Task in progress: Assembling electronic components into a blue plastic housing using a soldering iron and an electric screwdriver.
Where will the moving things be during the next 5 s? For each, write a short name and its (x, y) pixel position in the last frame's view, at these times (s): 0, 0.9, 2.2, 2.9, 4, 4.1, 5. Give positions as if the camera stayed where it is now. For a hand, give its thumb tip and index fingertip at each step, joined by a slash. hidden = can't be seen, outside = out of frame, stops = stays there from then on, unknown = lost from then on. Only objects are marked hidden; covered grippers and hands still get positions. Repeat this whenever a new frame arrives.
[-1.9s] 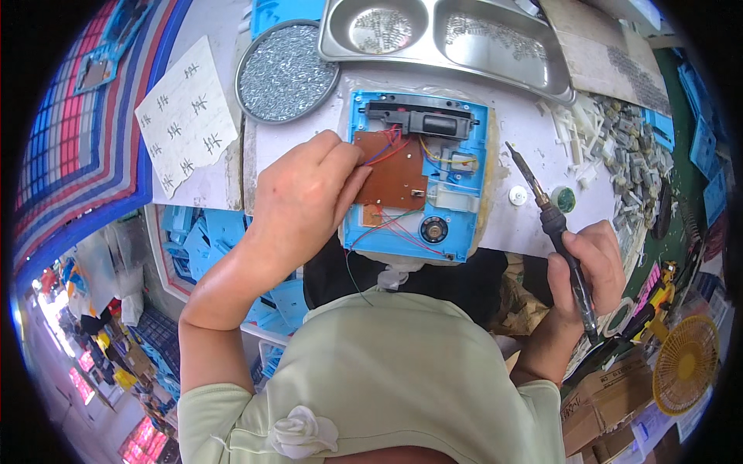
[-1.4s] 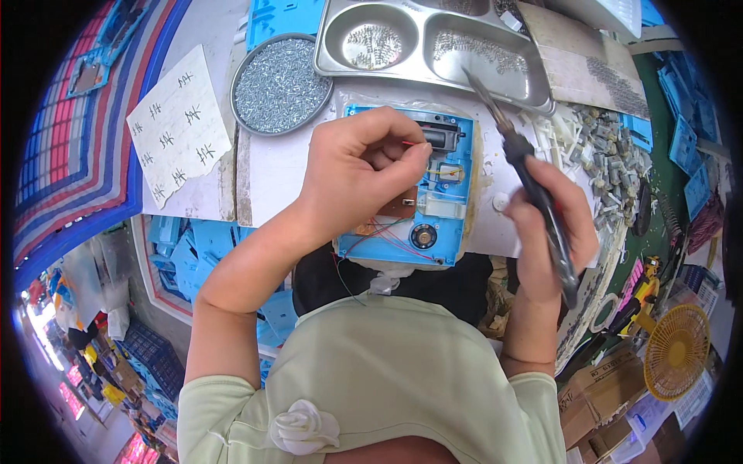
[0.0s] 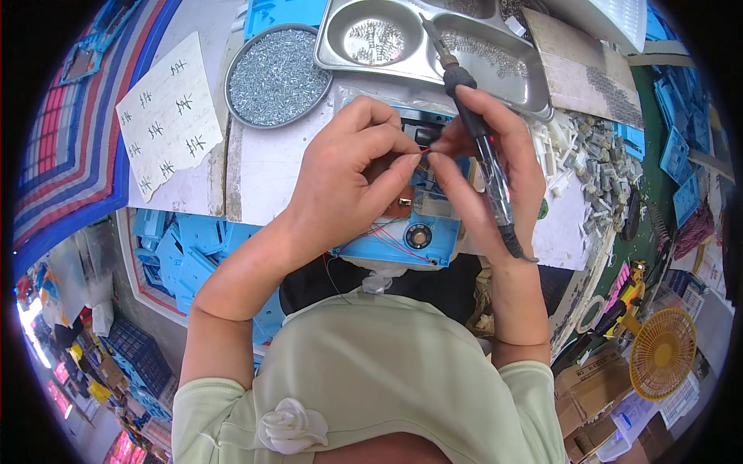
black soldering iron: (470, 114) (524, 202) (488, 231) (489, 223) (501, 231) (504, 231) (556, 243)
thin red wire: (423, 150) (410, 151) (405, 150) (403, 153) (404, 152) (404, 152) hidden
left hand: (406, 161)/(408, 153) (398, 161)/(392, 158) (399, 155)/(393, 152) (398, 155)/(391, 151) (398, 154)/(390, 150) (397, 153)/(390, 149) (421, 204)/(440, 196)
right hand: (437, 156)/(458, 93) (505, 226)/(536, 201) (478, 243)/(482, 234) (483, 236)/(485, 223) (490, 246)/(502, 230) (493, 247)/(506, 231) (540, 257)/(565, 239)

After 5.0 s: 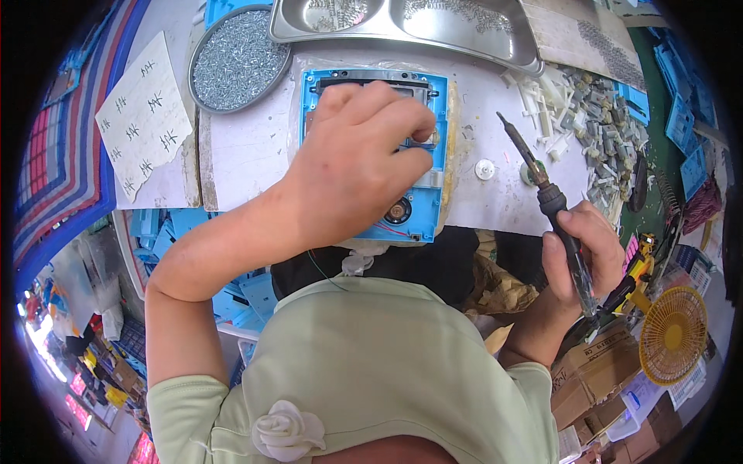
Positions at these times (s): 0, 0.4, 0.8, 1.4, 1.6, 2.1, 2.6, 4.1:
black soldering iron: (556, 212) (447, 128) (518, 166) (423, 176) (418, 177) (508, 250) (485, 248) (486, 246)
left hand: (399, 173)/(418, 162) (395, 166)/(397, 153) (391, 182)/(402, 171) (376, 192)/(380, 179) (379, 192)/(381, 180) stops
right hand: (538, 229)/(566, 207) (423, 165)/(440, 111) (472, 191)/(507, 154) (406, 219)/(407, 182) (402, 218)/(403, 183) (504, 264)/(518, 244) (478, 258)/(483, 240) (480, 256)/(488, 232)

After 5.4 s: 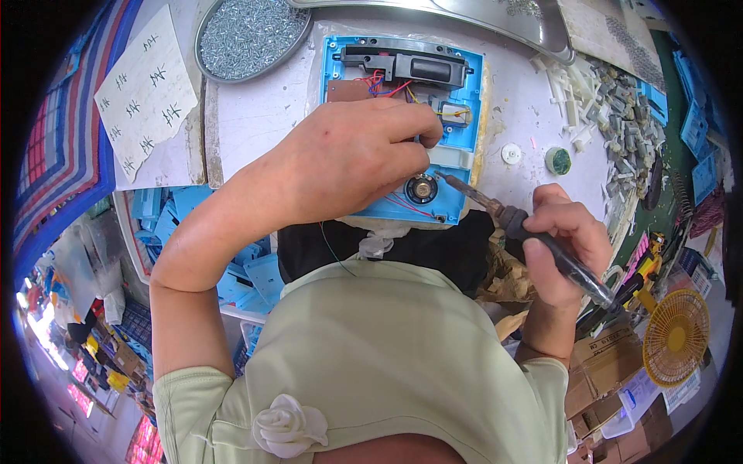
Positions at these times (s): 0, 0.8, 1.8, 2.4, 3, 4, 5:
black soldering iron: (527, 231) (559, 234) (516, 235) (623, 261) (680, 251) hidden hidden
left hand: (401, 173)/(407, 162) (401, 176)/(417, 165) (406, 175)/(417, 166) (402, 174)/(413, 165) (389, 167)/(399, 154) (372, 150)/(408, 140) (411, 143)/(440, 122)
right hand: (521, 241)/(532, 218) (560, 252)/(572, 226) (512, 243)/(520, 222) (633, 282)/(638, 263) (688, 249)/(686, 245) (462, 137)/(488, 136) (475, 117)/(487, 127)

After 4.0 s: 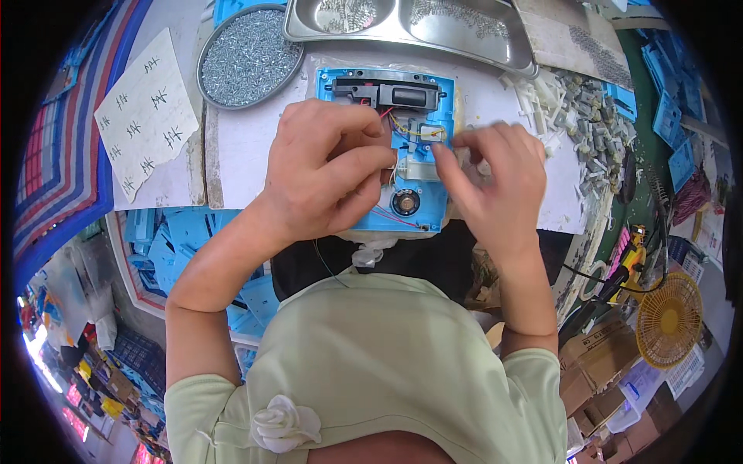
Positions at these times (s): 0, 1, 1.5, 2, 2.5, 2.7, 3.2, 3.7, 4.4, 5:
blue plastic housing cover: hidden hidden hidden hidden hidden hidden hidden (679, 153) (663, 105) (406, 145)
left hand: (360, 170)/(391, 159) (394, 163)/(418, 142) (400, 163)/(422, 145) (405, 149)/(413, 121) (393, 138)/(412, 122) (412, 131)/(429, 115) (415, 122)/(428, 105) (404, 128)/(415, 101) (419, 144)/(431, 80) (360, 175)/(334, 89)
right hand: (438, 155)/(461, 152) (449, 135)/(461, 144) (447, 135)/(465, 145) (450, 136)/(460, 142) (426, 146)/(443, 125) (427, 146)/(446, 132) (427, 141)/(443, 135) (653, 113)/(655, 113) unknown

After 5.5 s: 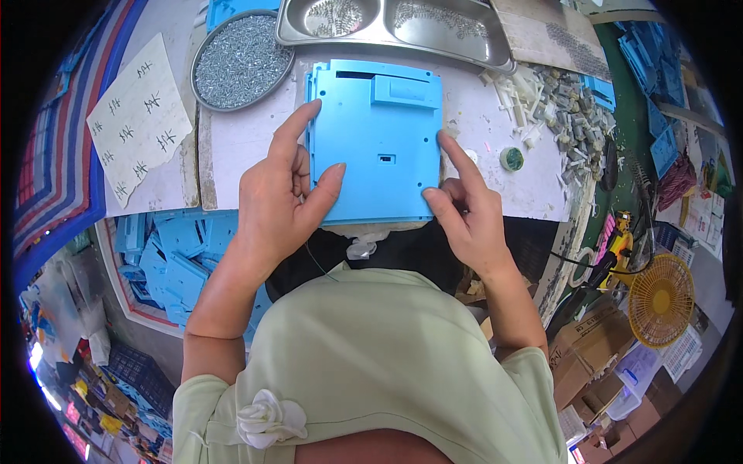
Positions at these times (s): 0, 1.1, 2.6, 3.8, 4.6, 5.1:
left hand: (335, 173)/(311, 107) (320, 222)/(312, 119) (235, 75)/(221, 81) (363, 175)/(336, 180) (333, 90)/(299, 104) (322, 87)/(289, 104)
right hand: (424, 196)/(442, 138) (422, 219)/(421, 142) (445, 64)/(449, 57) (393, 197)/(400, 179) (431, 152)/(435, 145) (428, 156)/(432, 139)

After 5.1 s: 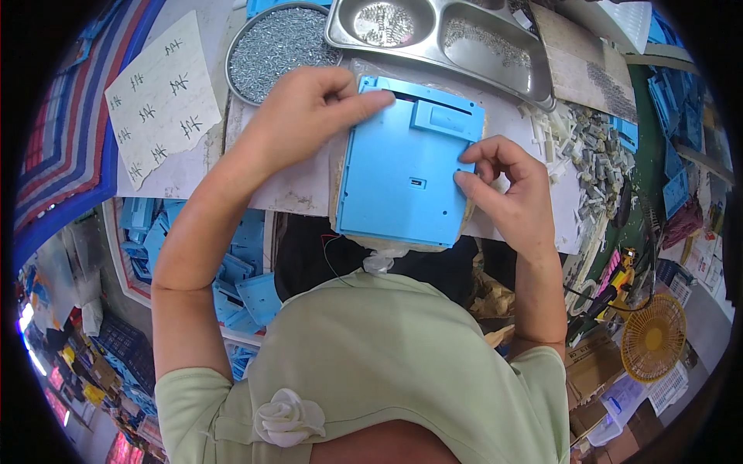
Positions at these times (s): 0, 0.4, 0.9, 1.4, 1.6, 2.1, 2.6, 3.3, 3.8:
dark gray electric screwdriver: hidden hidden hidden hidden hidden (636, 25) (618, 255) (585, 328) (558, 336)
left hand: (366, 98)/(329, 110) (281, 66)/(275, 66) (267, 69)/(262, 67) (302, 97)/(301, 91) (323, 140)/(322, 133) (384, 202)/(390, 195) (405, 208)/(410, 195) (371, 171)/(353, 173) (396, 196)/(383, 197)
right hand: (462, 183)/(468, 166) (351, 53)/(354, 42) (363, 59)/(353, 42) (455, 224)/(457, 215) (477, 205)/(486, 181) unknown

